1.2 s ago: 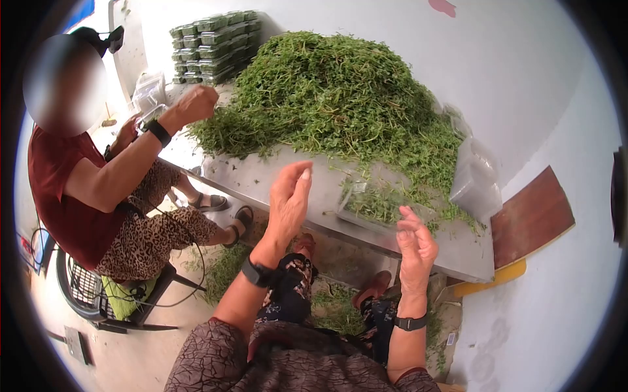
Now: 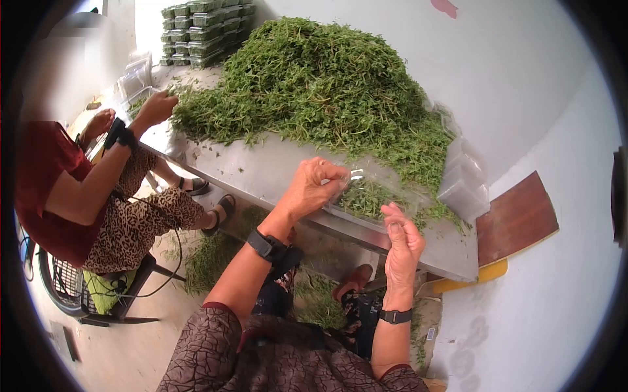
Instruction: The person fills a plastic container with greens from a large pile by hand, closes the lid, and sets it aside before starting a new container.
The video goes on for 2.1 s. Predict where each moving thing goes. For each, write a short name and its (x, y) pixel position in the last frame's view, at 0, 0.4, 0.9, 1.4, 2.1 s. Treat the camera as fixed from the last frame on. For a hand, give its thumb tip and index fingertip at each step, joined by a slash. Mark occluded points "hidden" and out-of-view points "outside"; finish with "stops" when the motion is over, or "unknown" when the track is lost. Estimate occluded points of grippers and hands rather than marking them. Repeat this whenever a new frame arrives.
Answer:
clear plastic clamshell container with greens: (371, 201) (365, 190) (360, 192) (359, 194) (348, 221)
left hand: (346, 187)/(348, 177) (336, 178)/(329, 156) (342, 179)/(332, 164) (336, 165)/(334, 163) (318, 193)/(317, 180)
right hand: (389, 223)/(385, 220) (390, 209)/(387, 208) (386, 204)/(389, 204) (387, 204)/(390, 203) (377, 234)/(385, 227)

